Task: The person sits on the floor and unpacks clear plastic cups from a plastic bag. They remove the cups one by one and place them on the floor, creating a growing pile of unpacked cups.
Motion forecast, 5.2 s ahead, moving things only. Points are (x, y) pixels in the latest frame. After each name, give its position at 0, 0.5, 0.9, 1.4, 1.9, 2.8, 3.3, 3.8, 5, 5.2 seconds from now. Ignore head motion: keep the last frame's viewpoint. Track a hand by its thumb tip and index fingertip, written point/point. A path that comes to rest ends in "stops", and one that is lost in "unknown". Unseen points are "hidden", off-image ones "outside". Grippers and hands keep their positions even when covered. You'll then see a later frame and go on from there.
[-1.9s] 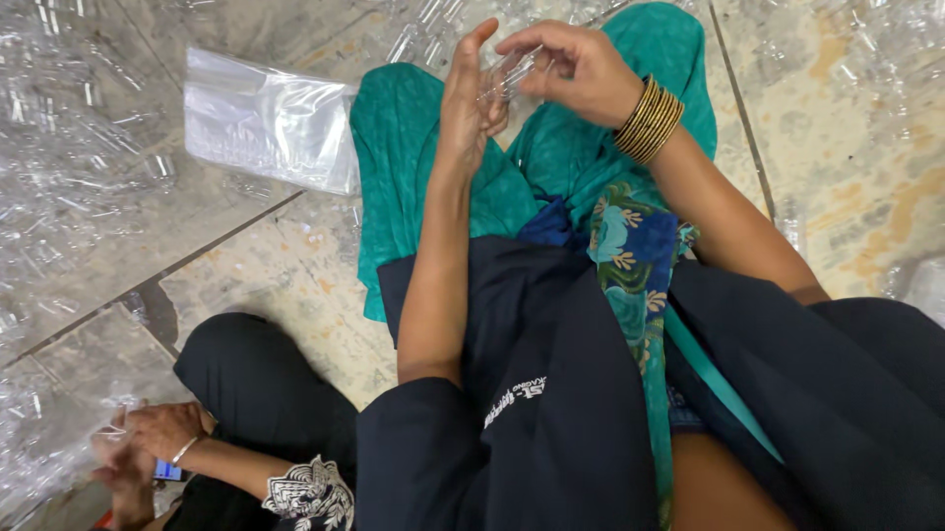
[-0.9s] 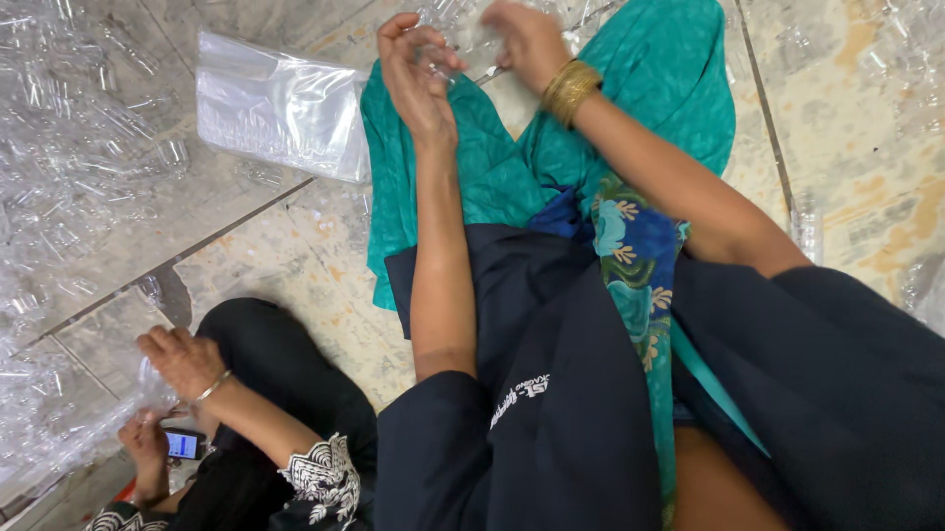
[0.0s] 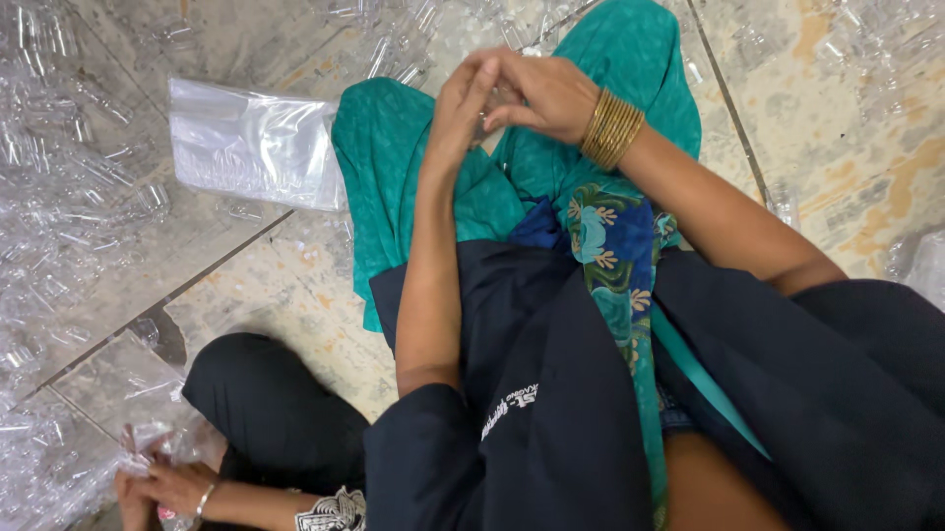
stack of clear plastic cups: (489, 106) (451, 100) (477, 110) (441, 99) (456, 75) (444, 101) (474, 106) (483, 108) (462, 105) (465, 108)
left hand: (476, 58)/(496, 78) (407, 40)/(465, 58) (453, 47)/(500, 88) (393, 36)/(448, 55) (487, 65)/(474, 45) (396, 41)/(464, 55) (465, 55)/(487, 62) (486, 78)/(477, 79) (441, 46)/(464, 55) (457, 59)/(459, 60)

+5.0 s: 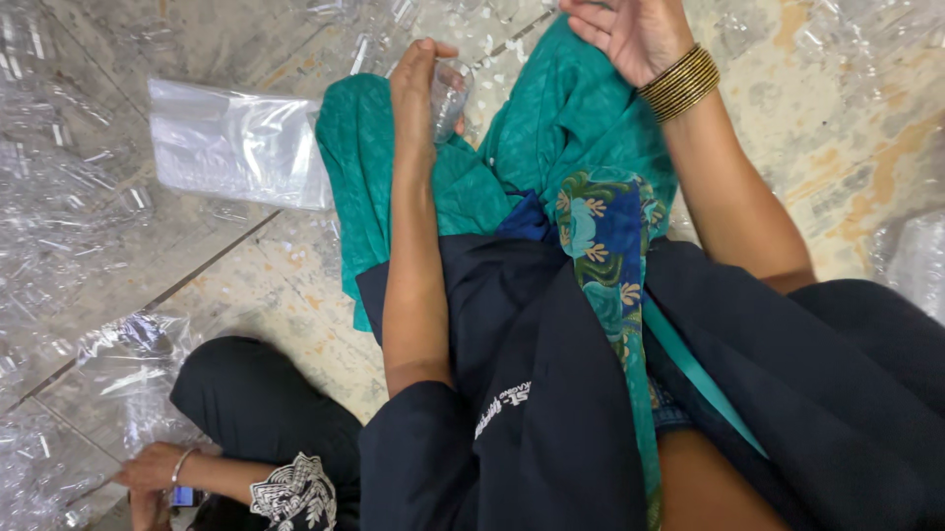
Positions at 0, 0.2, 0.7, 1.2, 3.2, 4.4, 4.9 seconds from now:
stack of clear plastic cups: (447, 100) (450, 103) (451, 103) (415, 88) (433, 93) (488, 95) (442, 80)
left hand: (424, 41)/(448, 49) (440, 53)/(443, 55) (395, 41)/(447, 72) (361, 42)/(420, 46) (420, 49)/(429, 23) (442, 48)/(471, 90) (436, 53)/(443, 21)
right hand: outside outside/(586, 12) (456, 81)/(468, 60) (460, 84)/(462, 76) (477, 16)/(489, 13) (522, 98)/(514, 46) unknown

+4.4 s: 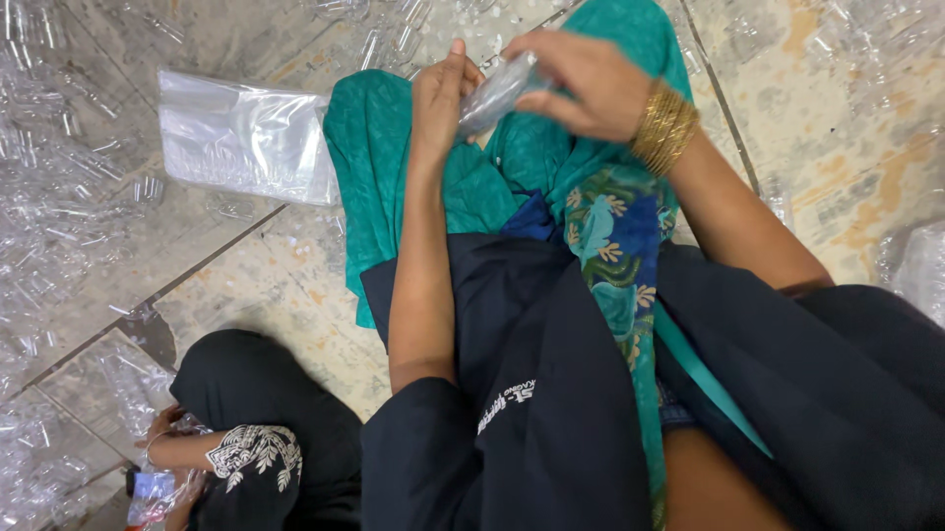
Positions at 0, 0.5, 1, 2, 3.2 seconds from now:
stack of clear plastic cups: (496, 94) (451, 79) (477, 83) (477, 84) (455, 105)
left hand: (451, 47)/(479, 89) (446, 51)/(453, 20) (459, 47)/(479, 22) (451, 48)/(475, 73) (440, 61)/(467, 90)

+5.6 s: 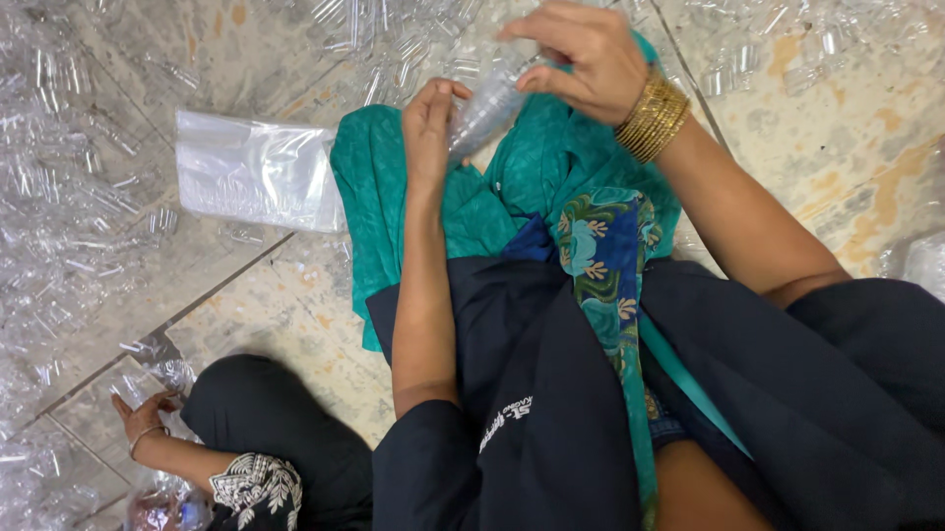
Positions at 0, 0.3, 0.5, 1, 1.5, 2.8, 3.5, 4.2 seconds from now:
stack of clear plastic cups: (487, 109) (384, 95) (395, 96) (483, 100) (498, 71) (502, 113) (458, 150) (717, 299)
left hand: (441, 86)/(464, 100) (380, 95)/(400, 91) (377, 101)/(397, 93) (447, 59)/(474, 69) (432, 50)/(473, 64) (439, 94)/(470, 118) (471, 141)/(479, 135) (676, 255)/(699, 235)

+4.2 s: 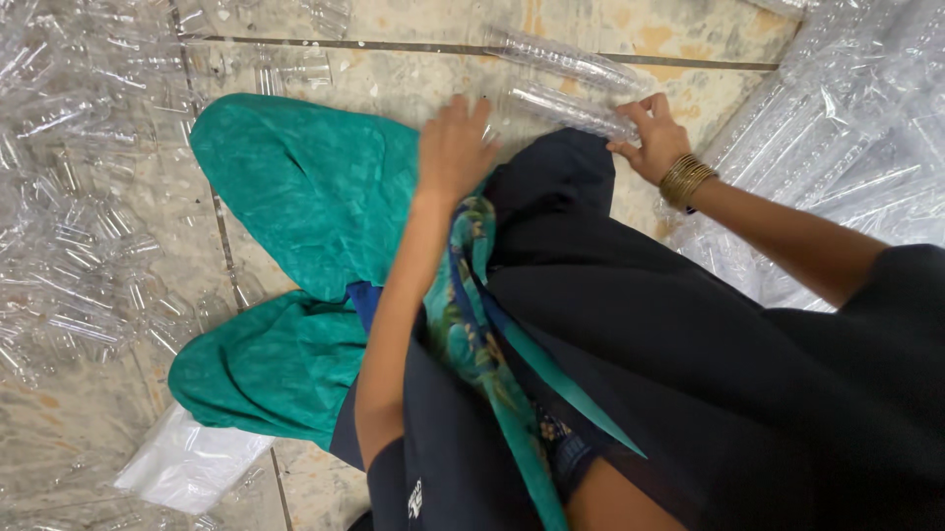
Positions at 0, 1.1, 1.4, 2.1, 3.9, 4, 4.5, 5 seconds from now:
short stack of clear plastic cups: hidden hidden hidden hidden (177, 370) (176, 365) (182, 303) (206, 260)
left hand: (488, 144)/(481, 112) (135, 382)/(117, 404) (145, 319)/(104, 349) (143, 318)/(83, 353) (135, 405)/(156, 365) (127, 397)/(144, 358) (152, 297)/(159, 282) (166, 282)/(219, 253)
right hand: (608, 146)/(619, 107) (294, 236)/(285, 245) (240, 260)/(174, 268) unknown

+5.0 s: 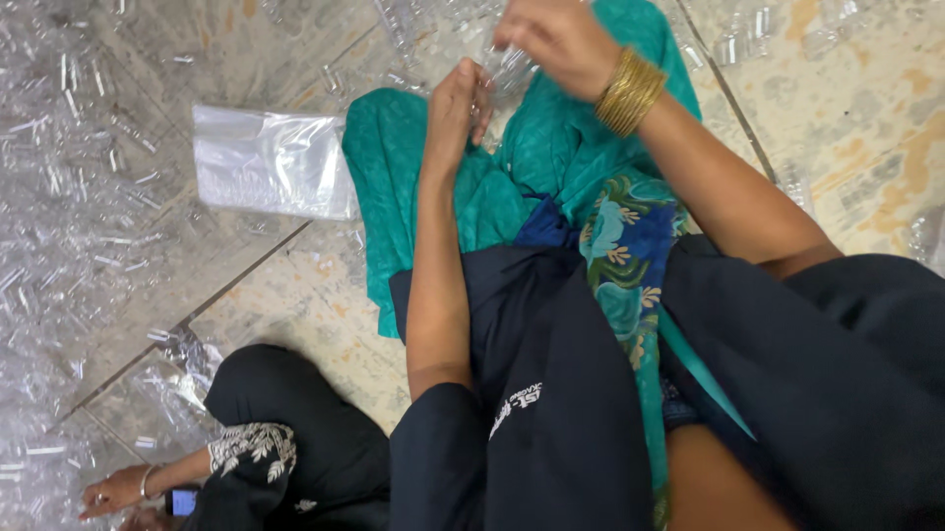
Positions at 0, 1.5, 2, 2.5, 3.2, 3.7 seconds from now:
short stack of clear plastic cups: (496, 83) (478, 121) (437, 110) (441, 114) (446, 107) (416, 112)
left hand: (460, 63)/(487, 88) (457, 71)/(488, 98) (382, 54)/(438, 79) (402, 56)/(443, 62) (404, 60)/(459, 69) (390, 71)/(400, 58)
right hand: (508, 30)/(508, 42) (475, 102)/(466, 51) unknown

